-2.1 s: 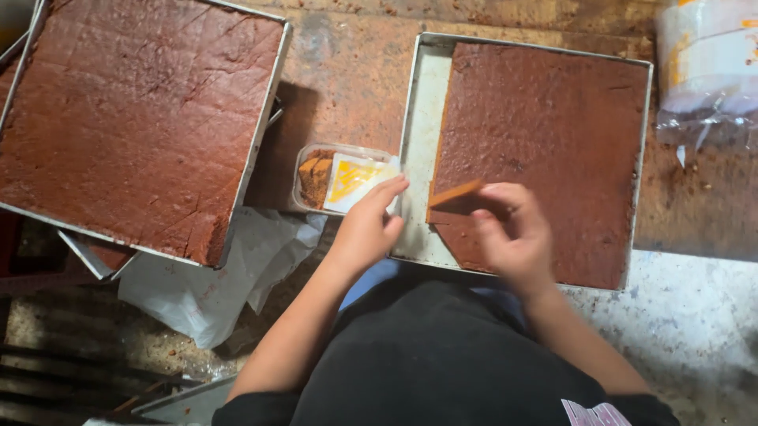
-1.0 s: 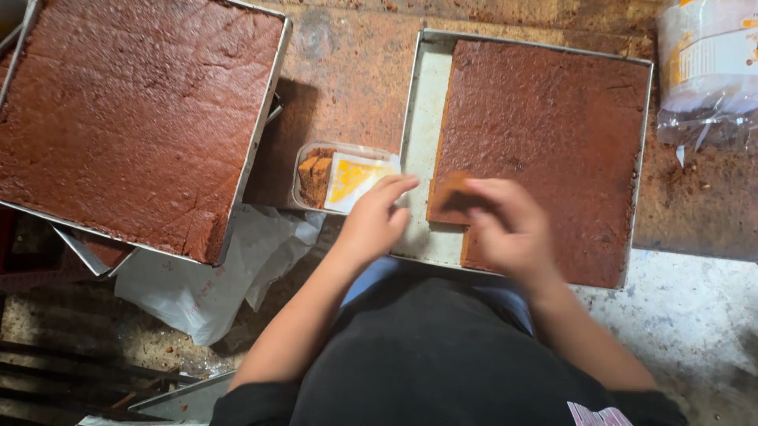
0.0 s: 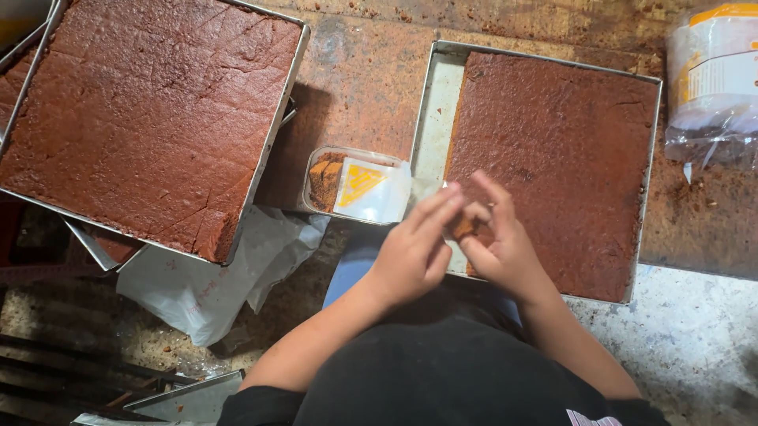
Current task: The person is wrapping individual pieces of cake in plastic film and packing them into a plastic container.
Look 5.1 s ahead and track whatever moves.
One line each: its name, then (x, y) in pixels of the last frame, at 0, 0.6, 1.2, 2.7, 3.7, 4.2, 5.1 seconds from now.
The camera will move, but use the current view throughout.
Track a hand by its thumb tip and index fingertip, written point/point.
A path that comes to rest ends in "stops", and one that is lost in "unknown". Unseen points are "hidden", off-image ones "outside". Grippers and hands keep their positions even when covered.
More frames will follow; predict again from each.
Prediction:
clear plastic film sheet: hidden hidden hidden hidden (387, 175) (426, 199) (411, 200)
left hand: (448, 241)/(470, 204) (407, 200)/(400, 198) (443, 213)/(464, 183) (406, 203)/(400, 204) (405, 208)/(401, 207) (432, 229)/(433, 227) (439, 235)/(441, 228)
right hand: (461, 240)/(474, 176) (462, 236)/(456, 172) (458, 221)/(451, 204) (460, 190)/(459, 167) (428, 170)/(417, 97) (455, 147)/(429, 82) (454, 115)/(464, 81)

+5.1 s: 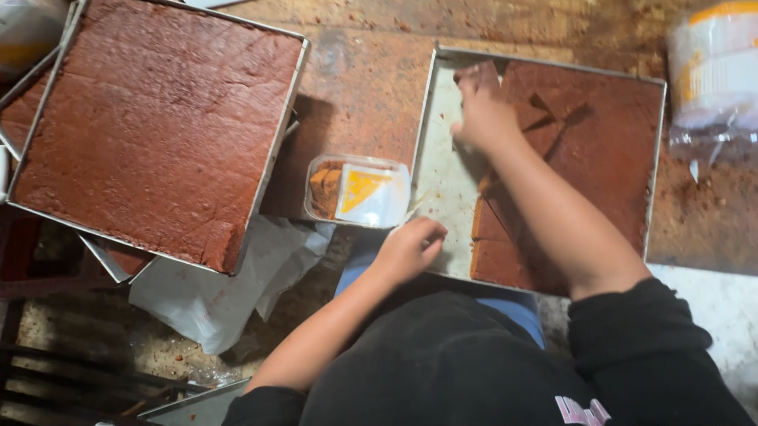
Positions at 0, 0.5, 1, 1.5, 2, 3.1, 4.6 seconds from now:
brown cake slice: (476, 78) (453, 121) (453, 170) hidden hidden hidden hidden
brown cake slice: hidden (571, 109) (571, 109) (597, 72) (550, 170) hidden hidden
clear plastic film sheet: (413, 211) (425, 199) (472, 174) hidden hidden hidden hidden
clear plastic film sheet: hidden hidden hidden (394, 193) (389, 196) (418, 205) hidden
left hand: (443, 244)/(444, 237) (426, 224)/(438, 205) (458, 240)/(487, 219) (407, 218)/(400, 216) (401, 216)/(403, 216) (428, 241)/(447, 225) (423, 223)/(432, 213)
right hand: (454, 125)/(463, 92) (454, 135)/(447, 119) (468, 192)/(463, 165) (588, 85)/(592, 75) (584, 177)/(553, 135) (549, 221)/(546, 196) (546, 214)/(541, 181)

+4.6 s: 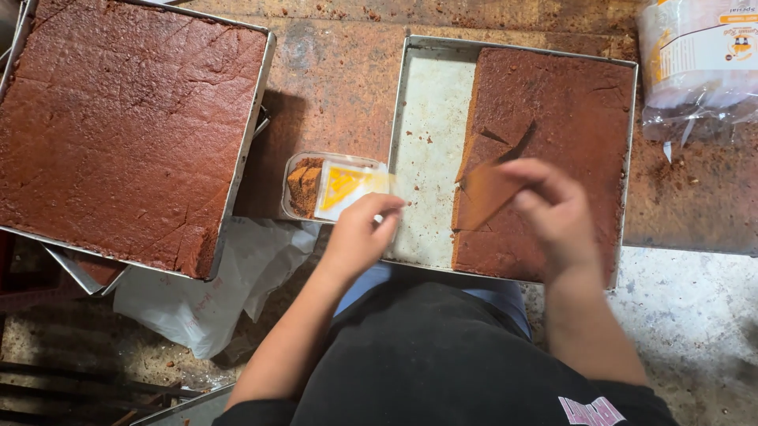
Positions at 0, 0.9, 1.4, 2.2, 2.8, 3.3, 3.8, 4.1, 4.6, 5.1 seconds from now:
brown cake slice: (509, 133) (518, 143) (461, 216) hidden hidden hidden hidden hidden hidden hidden
brown cake slice: (483, 154) (483, 154) (483, 154) (471, 168) (427, 238) (423, 216) (446, 196) hidden hidden hidden
brown cake slice: hidden hidden hidden hidden (464, 212) hidden hidden hidden (448, 193) hidden
clear plastic film sheet: hidden hidden hidden (371, 191) (373, 192) (399, 209) (449, 195) hidden hidden hidden
left hand: (396, 214)/(404, 203) (389, 211)/(380, 210) (401, 223)/(423, 197) (385, 215)/(379, 213) (384, 216)/(386, 212) (385, 218)/(403, 197) (441, 249)/(462, 229) (382, 219)/(375, 214) (386, 204)/(404, 179) (388, 215)/(387, 201)
right hand: (515, 199)/(509, 166) (525, 156)/(522, 126) (470, 229)/(492, 211) (475, 186)/(487, 165) (480, 256)/(457, 250) (433, 235)/(420, 211) (465, 213)/(460, 184) (473, 230)/(461, 199) (460, 203)/(459, 182) (483, 152)/(487, 104)

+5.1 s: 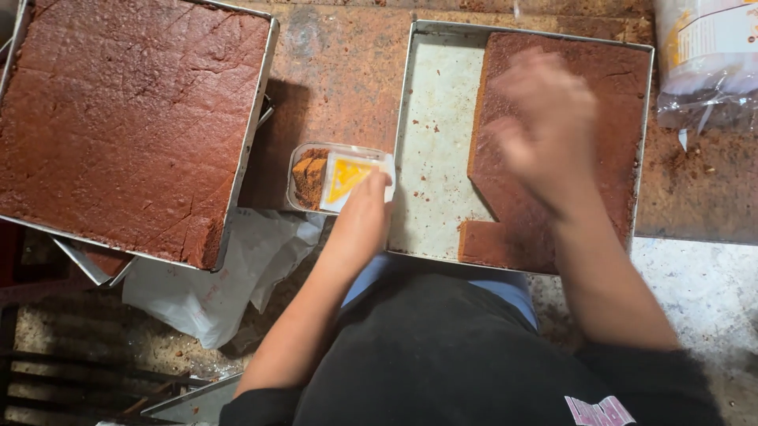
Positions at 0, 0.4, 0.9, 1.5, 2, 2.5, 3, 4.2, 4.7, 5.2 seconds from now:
brown cake slice: hidden hidden (530, 175) (551, 191) (558, 198) (439, 200) hidden hidden hidden hidden
brown cake slice: hidden hidden hidden hidden (529, 206) (529, 206) (529, 206) (415, 203) hidden hidden
clear plastic film sheet: hidden (372, 178) (379, 181) (447, 190) hidden hidden hidden hidden hidden hidden
clear plastic film sheet: hidden hidden hidden hidden (368, 186) (417, 183) (409, 197) hidden hidden hidden
clear plastic film sheet: hidden hidden hidden hidden hidden hidden hidden hidden (371, 178) (396, 183)
left hand: (394, 204)/(393, 189) (388, 202)/(380, 200) (390, 205)/(396, 196) (460, 239)/(491, 216) (375, 199)/(374, 196) (412, 208)/(430, 173) (439, 232)/(464, 199) (383, 196)/(398, 177) (384, 210)/(384, 198) (396, 206)/(409, 181)
right hand: (492, 138)/(496, 87) (479, 198)/(468, 158) (539, 172)/(555, 135) (470, 225)/(446, 191) (567, 212)/(583, 153) (456, 223)/(440, 199) (450, 233)/(437, 213) (449, 230)/(431, 202) (490, 209)/(464, 178) (473, 218)/(473, 191)

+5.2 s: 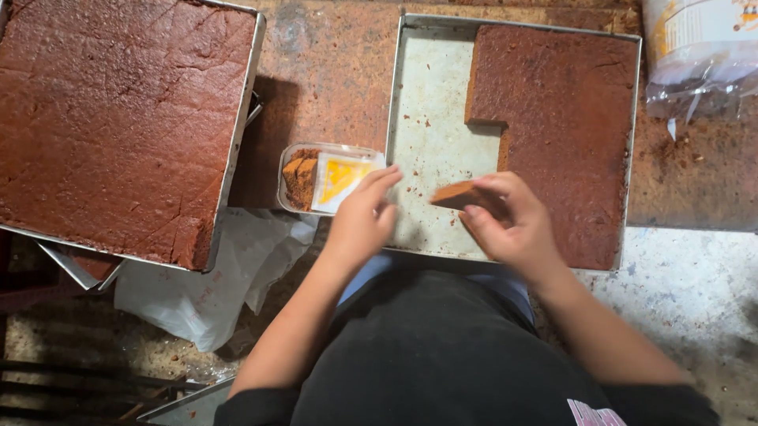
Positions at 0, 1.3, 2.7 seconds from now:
clear plastic film sheet: (388, 180) (414, 178) hidden
left hand: (389, 203)/(401, 177) (413, 221)/(439, 193) (385, 205)/(379, 198)
right hand: (466, 214)/(465, 186) (430, 209)/(427, 184) (434, 204)/(434, 182)

